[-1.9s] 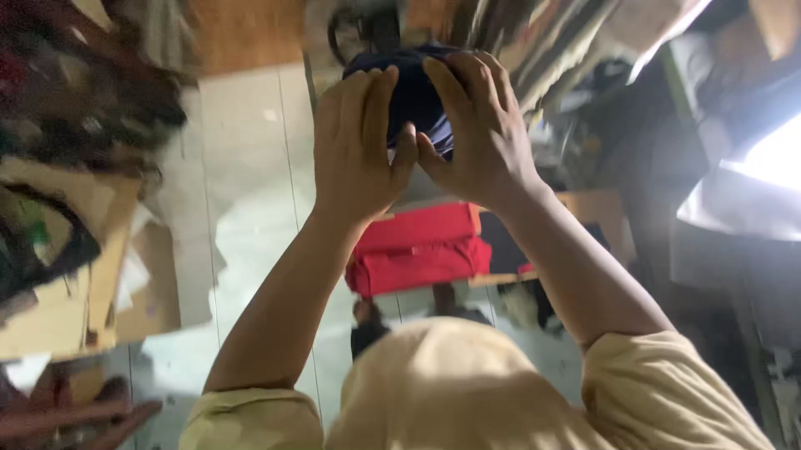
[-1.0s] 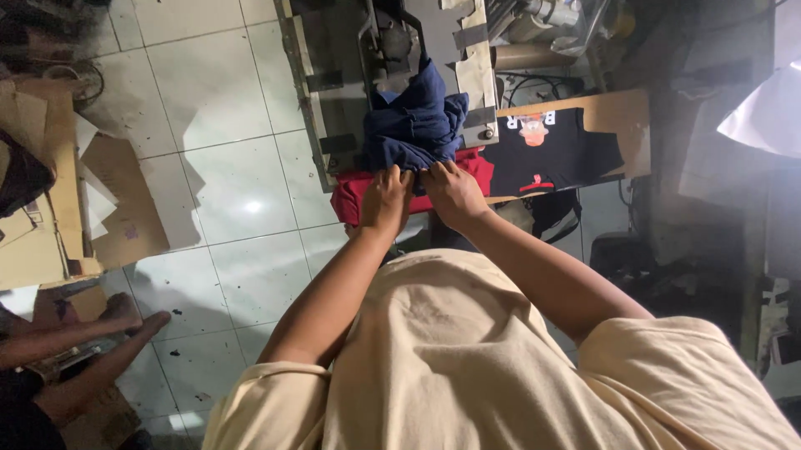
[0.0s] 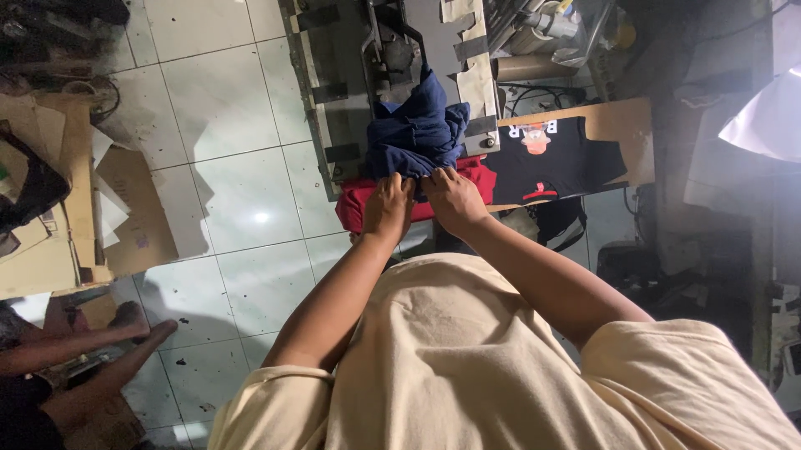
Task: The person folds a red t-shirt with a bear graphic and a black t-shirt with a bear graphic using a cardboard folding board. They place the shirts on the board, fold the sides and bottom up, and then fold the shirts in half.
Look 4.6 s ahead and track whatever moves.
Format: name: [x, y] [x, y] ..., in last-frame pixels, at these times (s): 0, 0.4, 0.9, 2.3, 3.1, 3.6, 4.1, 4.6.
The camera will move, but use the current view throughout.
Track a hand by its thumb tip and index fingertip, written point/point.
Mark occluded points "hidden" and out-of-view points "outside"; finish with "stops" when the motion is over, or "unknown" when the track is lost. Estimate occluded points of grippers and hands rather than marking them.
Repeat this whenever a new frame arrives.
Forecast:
red t-shirt with striped bear graphic: [400, 155] [400, 155] [400, 155] [400, 155] [400, 155] [400, 155] [400, 155] [405, 193]
heat press lid with blue cloth-wrapped handle: [413, 127] [413, 128] [415, 132] outside [398, 58] [398, 58] [398, 58] hidden
reddish-brown sliding press platen: [404, 152] [404, 152] [404, 152] [404, 152] [404, 152] [399, 129] [397, 145] [407, 207]
left hand: [412, 204]/[409, 189] [412, 204]/[407, 190] [410, 208]/[410, 181] outside [388, 163]/[391, 133] [347, 169]/[326, 156] [352, 177]/[339, 178] [361, 223]/[347, 222]
right hand: [430, 193]/[433, 195] [430, 189]/[430, 192] [436, 202]/[426, 181] outside [402, 153]/[393, 135] [461, 139]/[480, 120] [465, 150]/[477, 146] [468, 198]/[481, 193]

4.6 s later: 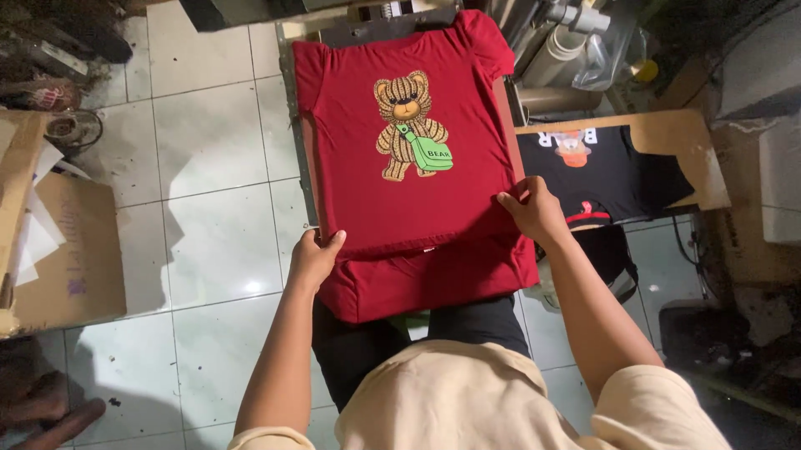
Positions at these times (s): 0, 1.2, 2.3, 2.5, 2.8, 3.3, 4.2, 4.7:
red t-shirt with striped bear graphic: [408, 140] [413, 124] [413, 150] [415, 145] [414, 142] [413, 144] [415, 137] [416, 159]
left hand: [345, 232]/[326, 236] [318, 182]/[318, 186] [335, 201]/[330, 203] [322, 200]/[313, 206] [316, 204]/[298, 199] [321, 208]/[300, 203] [310, 177]/[305, 175] [333, 248]/[338, 245]
right hand: [499, 197]/[517, 194] [528, 151]/[530, 151] [510, 179]/[510, 180] [531, 170]/[535, 170] [529, 171]/[546, 156] [532, 172]/[546, 161] [544, 142]/[550, 138] [530, 222]/[526, 215]

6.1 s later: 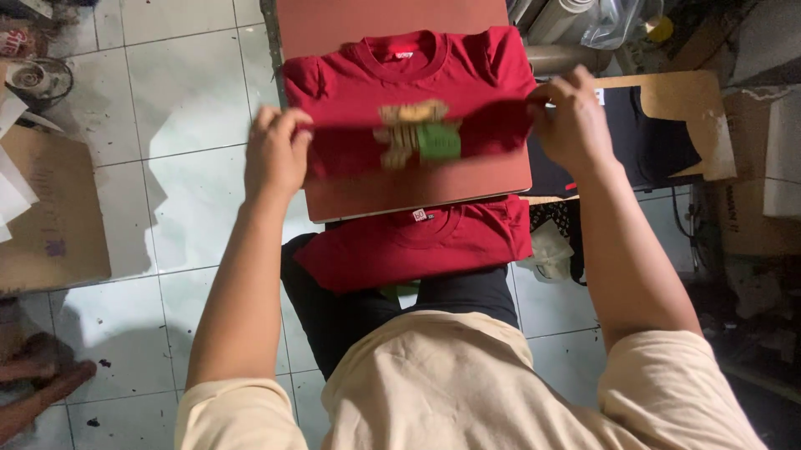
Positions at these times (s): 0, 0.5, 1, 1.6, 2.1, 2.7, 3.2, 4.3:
red t-shirt with striped bear graphic: [408, 106] [412, 142] [412, 152] [414, 156] [406, 61] [414, 132] [411, 134] [416, 140]
left hand: [306, 136]/[308, 124] [323, 201]/[327, 198] [359, 160]/[361, 140] [345, 144]/[341, 141] [293, 96]/[303, 86] [347, 163]/[352, 149] [365, 148]/[356, 115] [319, 161]/[316, 149]
right hand: [539, 110]/[534, 97] [521, 185]/[526, 177] [485, 145]/[483, 134] [497, 130]/[505, 122] [545, 77]/[553, 53] [493, 153]/[490, 133] [460, 135]/[469, 97] [515, 141]/[512, 127]

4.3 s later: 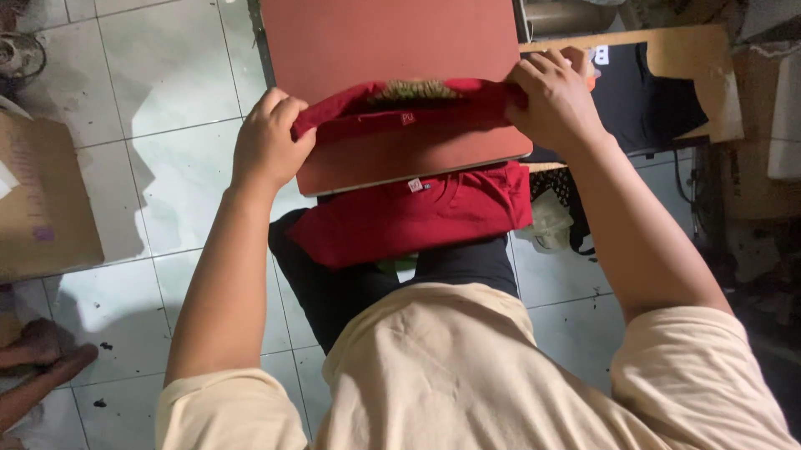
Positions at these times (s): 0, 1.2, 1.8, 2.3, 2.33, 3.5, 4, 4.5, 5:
red t-shirt with striped bear graphic: [411, 106] [416, 211] [422, 219] stops
black t-shirt with bear graphic: [619, 100] [619, 100] [602, 101] [625, 91] [627, 91] [600, 74] [430, 177] [406, 155] [420, 156]
left hand: [308, 128]/[304, 116] [392, 228]/[398, 207] [466, 170]/[474, 159] [545, 132]/[550, 122] [546, 131]/[551, 121] [509, 194]/[519, 124] [400, 128]/[381, 115] [366, 128]/[348, 94] [363, 140]/[328, 127]
right hand: [516, 101]/[513, 85] [449, 218]/[449, 206] [523, 138]/[534, 136] [517, 142]/[525, 134] [523, 138]/[530, 131] [599, 23]/outside [462, 77]/[458, 48] [471, 81]/[473, 65] [489, 96]/[505, 78]

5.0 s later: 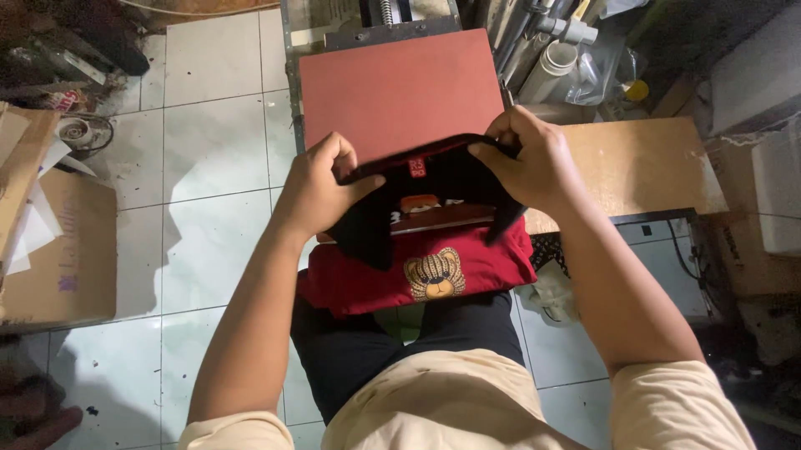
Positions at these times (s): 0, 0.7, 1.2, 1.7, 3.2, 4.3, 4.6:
black t-shirt with bear graphic: [423, 194] [446, 195] [412, 130] [404, 128] [413, 67] [410, 123] [400, 64]
reddish-brown sliding press platen: [403, 119] [403, 119] [403, 119] [403, 119] [403, 119] [403, 119] [413, 139]
left hand: [376, 181]/[349, 169] [337, 238]/[333, 234] [339, 117]/[322, 102] [339, 179]/[334, 184] [272, 36]/[256, 2] [349, 205]/[333, 207] [351, 236]/[316, 207]
right hand: [480, 149]/[492, 136] [546, 239]/[543, 231] [491, 120]/[505, 112] [497, 166]/[502, 166] [547, 10]/outside [502, 186]/[520, 174] [503, 219]/[519, 180]

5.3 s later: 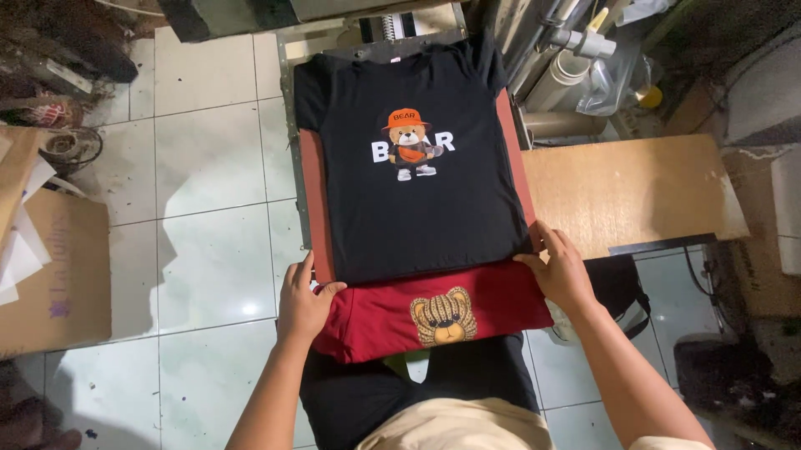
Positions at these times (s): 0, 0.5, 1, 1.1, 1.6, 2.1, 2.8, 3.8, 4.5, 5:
heat press lid with blue cloth-wrapped handle: [294, 13] [294, 13] [294, 13] [294, 13] [294, 13] [294, 13] [294, 13] hidden outside [415, 81]
reddish-brown sliding press platen: [416, 170] [402, 125] [399, 105] [397, 99] [406, 115] [405, 107] outside outside hidden hidden
left hand: [344, 284]/[310, 254] [341, 242]/[305, 213] [336, 211]/[302, 184] [334, 205]/[299, 174] [358, 215]/[346, 191] [404, 218]/[391, 192] [371, 27]/outside unknown
right hand: [516, 259]/[535, 222] [507, 216]/[522, 191] [497, 184]/[514, 167] [500, 183]/[521, 138] [472, 194]/[487, 166] [439, 218]/[439, 184] outside unknown

